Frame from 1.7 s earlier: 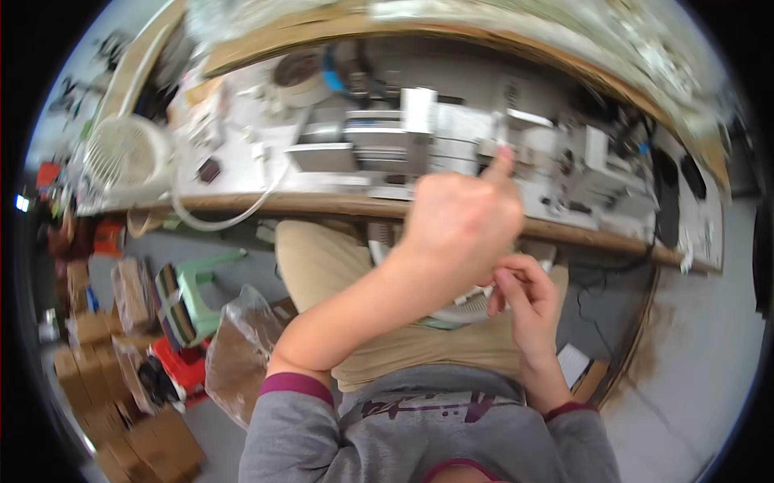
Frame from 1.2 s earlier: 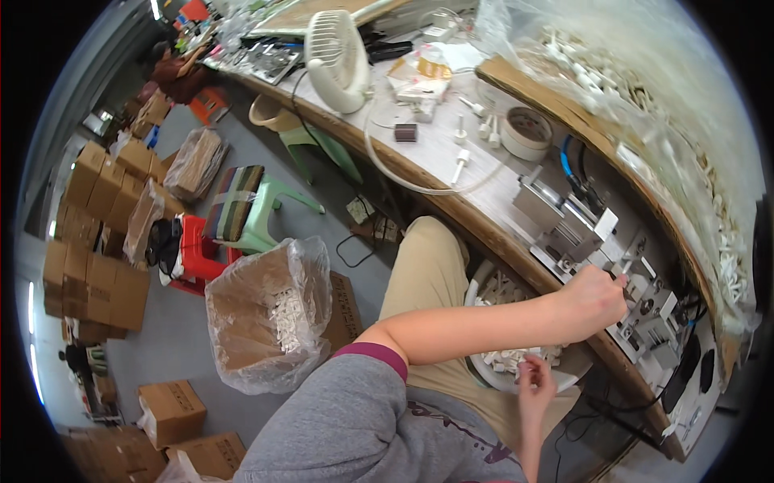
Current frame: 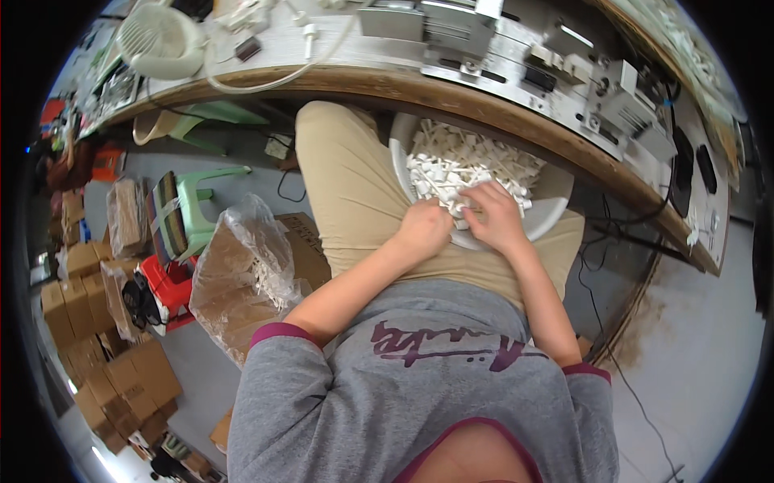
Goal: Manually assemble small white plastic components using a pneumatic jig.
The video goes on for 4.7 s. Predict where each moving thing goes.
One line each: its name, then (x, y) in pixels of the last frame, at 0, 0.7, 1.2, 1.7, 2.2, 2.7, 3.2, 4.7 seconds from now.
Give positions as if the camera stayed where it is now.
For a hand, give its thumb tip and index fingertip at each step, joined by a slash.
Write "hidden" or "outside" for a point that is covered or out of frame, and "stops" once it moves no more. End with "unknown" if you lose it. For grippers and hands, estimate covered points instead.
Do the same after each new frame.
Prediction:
white plastic cap with stem: hidden hidden hidden outside outside (549, 64) (540, 83) hidden
left hand: (445, 237)/(441, 230) (446, 244)/(446, 232) outside outside outside (551, 103)/(557, 70) (532, 114)/(541, 94) (581, 63)/(593, 27)
right hand: (465, 211)/(461, 193) (485, 189)/(486, 161) (637, 154)/(644, 144) unknown

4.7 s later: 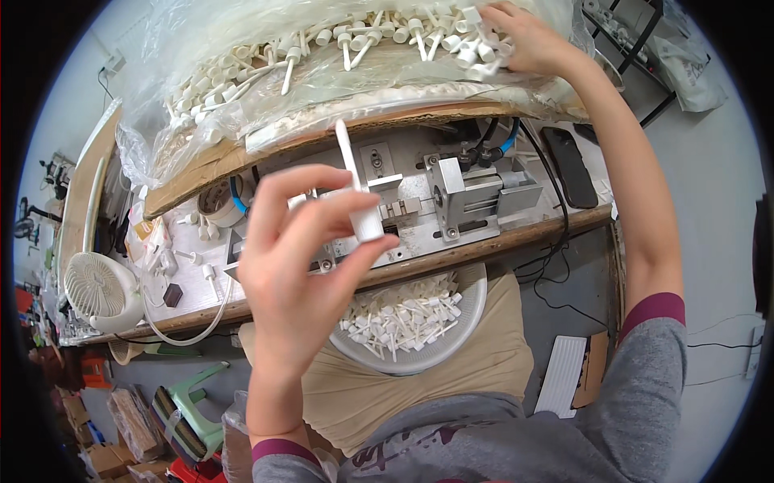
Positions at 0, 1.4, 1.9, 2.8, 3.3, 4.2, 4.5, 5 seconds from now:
white plastic cap with stem: (359, 193) (386, 227) hidden hidden hidden hidden hidden hidden
white plastic cap with stem: hidden (434, 15) (403, 222) hidden hidden hidden hidden hidden
white plastic cap with stem: hidden hidden hidden (430, 85) (425, 88) (380, 225) (384, 256) hidden
white plastic cap with stem: hidden hidden hidden hidden hidden (337, 86) (301, 99) (384, 230)
left hand: (384, 234)/(368, 198) (397, 264)/(389, 243) (367, 71)/(339, 59) (384, 275)/(385, 248) (398, 263)/(395, 235) (327, 100)/(321, 76) (310, 109)/(300, 83) (396, 273)/(393, 248)
right hand: (497, 48)/(477, 10) (419, 29)/(424, 22) (413, 258)/(408, 238) (445, 78)/(438, 60) (450, 116)/(447, 99) (396, 261)/(392, 242) (357, 119)/(362, 91) (370, 133)/(381, 126)

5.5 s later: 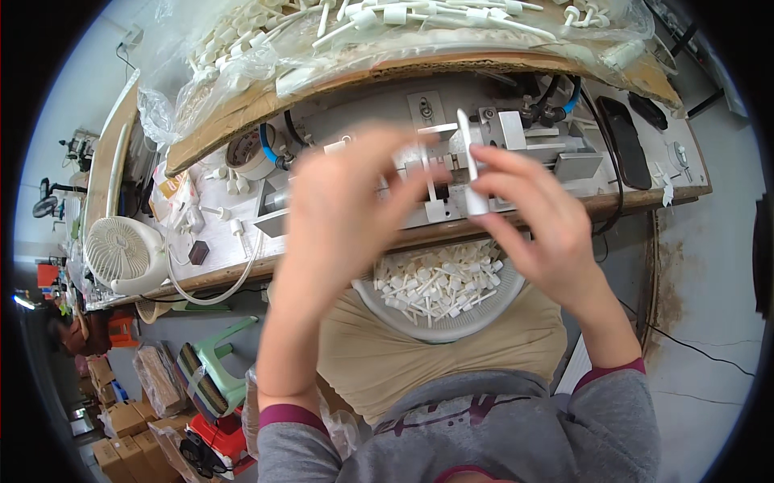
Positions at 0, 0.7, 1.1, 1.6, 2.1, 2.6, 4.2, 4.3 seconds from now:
white plastic cap with stem: (472, 171) (431, 190) hidden hidden hidden hidden hidden hidden
white plastic cap with stem: hidden (349, 14) (401, 121) (429, 185) (430, 181) (423, 252) hidden hidden
white plastic cap with stem: hidden hidden hidden hidden (482, 102) (428, 174) hidden hidden
white plastic cap with stem: hidden hidden hidden hidden hidden (402, 12) (432, 211) hidden
white plastic cap with stem: hidden hidden hidden hidden hidden hidden (442, 190) (428, 180)
left hand: (423, 175)/(421, 139) outside/(339, 5) (405, 136)/(378, 130) (436, 230)/(433, 202) (443, 228)/(433, 201) (394, 5)/outside (409, 29)/(404, 12) (431, 12)/(424, 3)
right hand: (482, 214)/(484, 184) (435, 219)/(437, 193) (378, 19)/(409, 9) (415, 35)/(426, 31) (486, 146)/(481, 104) (459, 230)/(440, 204) (462, 230)/(454, 205) (447, 225)/(444, 205)

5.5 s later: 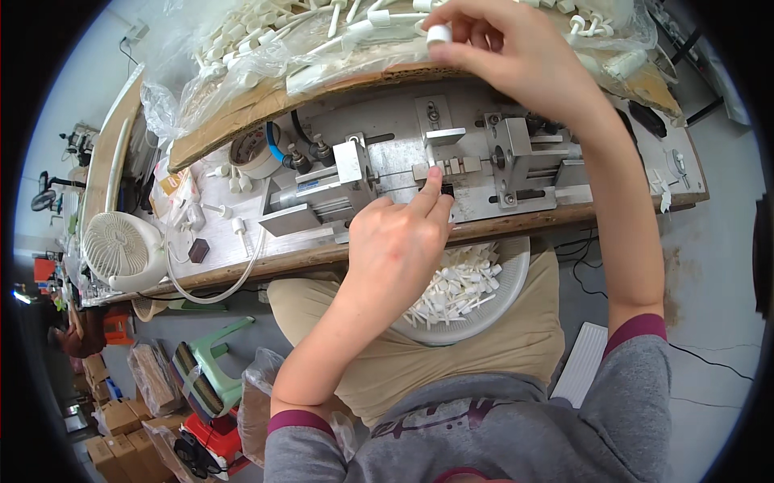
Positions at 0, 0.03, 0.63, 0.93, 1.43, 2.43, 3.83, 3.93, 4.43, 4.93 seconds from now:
white plastic cap with stem: (439, 36) (444, 41) (432, 173) (437, 199) hidden hidden hidden hidden hidden hidden
white plastic cap with stem: hidden hidden hidden (377, 64) (433, 178) hidden hidden hidden hidden hidden
white plastic cap with stem: hidden hidden hidden hidden hidden (472, 217) (434, 177) (434, 174) (435, 199) hidden
white plastic cap with stem: hidden hidden hidden hidden hidden hidden (519, 214) (520, 217) (476, 234) (436, 180)
white plastic cap with stem: hidden hidden hidden hidden hidden hidden (552, 205) (553, 199) (511, 201) (542, 229)
white plastic cap with stem: hidden hidden hidden hidden hidden (496, 250) (554, 229) (559, 225) (526, 222) (563, 234)
left hand: (443, 228)/(444, 199) (444, 229)/(445, 200) (395, 17)/(396, 4) (403, 90)/(397, 54) (433, 241)/(438, 214) (441, 241)/(430, 175) (440, 234)/(440, 203) (441, 233)/(440, 200) (472, 283)/(479, 247) (441, 230)/(442, 201)
right hand: (442, 59)/(440, 34) (447, 62)/(441, 33) (458, 228)/(446, 207) (445, 211)/(446, 183) (438, 17)/outside (463, 213)/(447, 180) (507, 204)/(503, 201) (510, 201)/(503, 203) (487, 199)/(482, 216) (518, 215)/(535, 191)

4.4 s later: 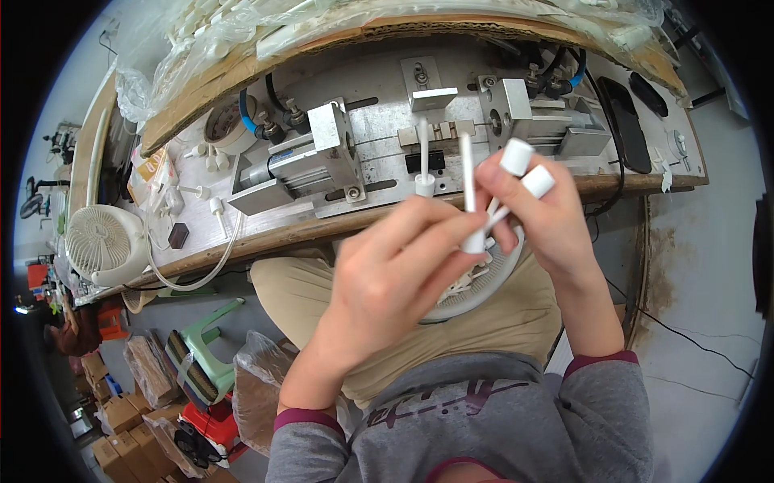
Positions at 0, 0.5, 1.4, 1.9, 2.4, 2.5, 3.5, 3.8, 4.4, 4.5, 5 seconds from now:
white plastic cap with stem: (470, 205) (425, 146) hidden hidden hidden hidden hidden hidden hidden hidden hidden
white plastic cap with stem: (509, 169) (545, 201) (423, 142) hidden hidden hidden hidden hidden hidden hidden hidden
white plastic cap with stem: (526, 193) (569, 207) (541, 164) (452, 166) (423, 144) (423, 144) hidden hidden hidden hidden hidden
white plastic cap with stem: hidden hidden hidden hidden outside (355, 17) (400, 231) (417, 230) (476, 253) (456, 255) (455, 253)
left hand: (467, 259)/(475, 219) (431, 201)/(432, 169) (415, 204)/(424, 174) outside (382, 10)/outside (367, 47)/(362, 3) (413, 259)/(403, 219) (424, 249)/(428, 214) (462, 218)/(441, 266) (445, 213)/(429, 261) (436, 211)/(419, 259)
right hand: (482, 166)/(478, 185) (518, 184)/(538, 158) (521, 199)/(533, 129) (470, 209)/(464, 181) (442, 196)/(437, 179) (440, 197)/(434, 175) (675, 129)/(678, 125) (649, 167)/(652, 164) (510, 253)/(506, 235) (483, 263)/(483, 245) (482, 262)/(488, 253)

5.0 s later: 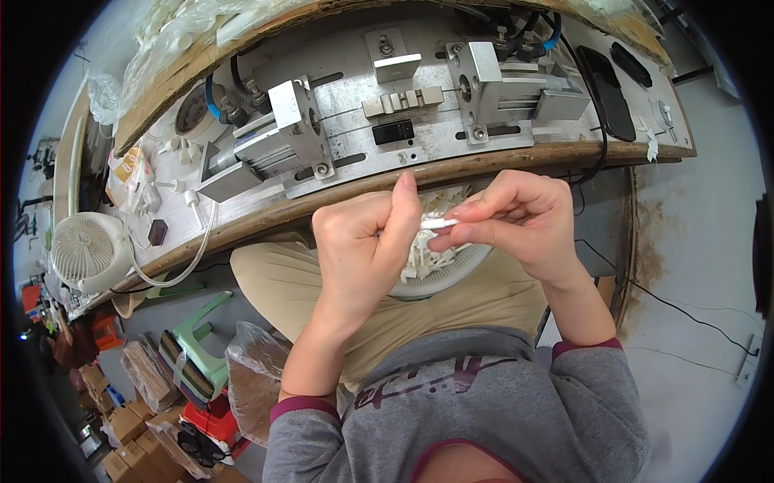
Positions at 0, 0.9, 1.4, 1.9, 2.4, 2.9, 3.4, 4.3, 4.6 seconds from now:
white plastic cap with stem: (428, 223) (395, 125) (392, 116) hidden hidden hidden hidden hidden hidden
white plastic cap with stem: hidden hidden outside (388, 115) (391, 125) hidden hidden hidden hidden
white plastic cap with stem: hidden hidden hidden hidden (351, 31) (393, 118) (399, 146) hidden hidden
white plastic cap with stem: hidden hidden hidden hidden hidden hidden outside (389, 108) hidden
white plastic cap with stem: hidden hidden hidden hidden hidden hidden outside (479, 99) (394, 110)
left hand: (406, 181)/(392, 232) (403, 171)/(407, 143) (405, 171)/(397, 142) outside (343, 87)/(348, 33) (398, 171)/(400, 141) (424, 124)/(403, 67) (413, 166)/(415, 129) (403, 170)/(396, 118)
right hand: (458, 231)/(463, 221) outside (456, 29)/outside (417, 166)/(412, 150) outside outside outside (457, 63)/(457, 98) outside

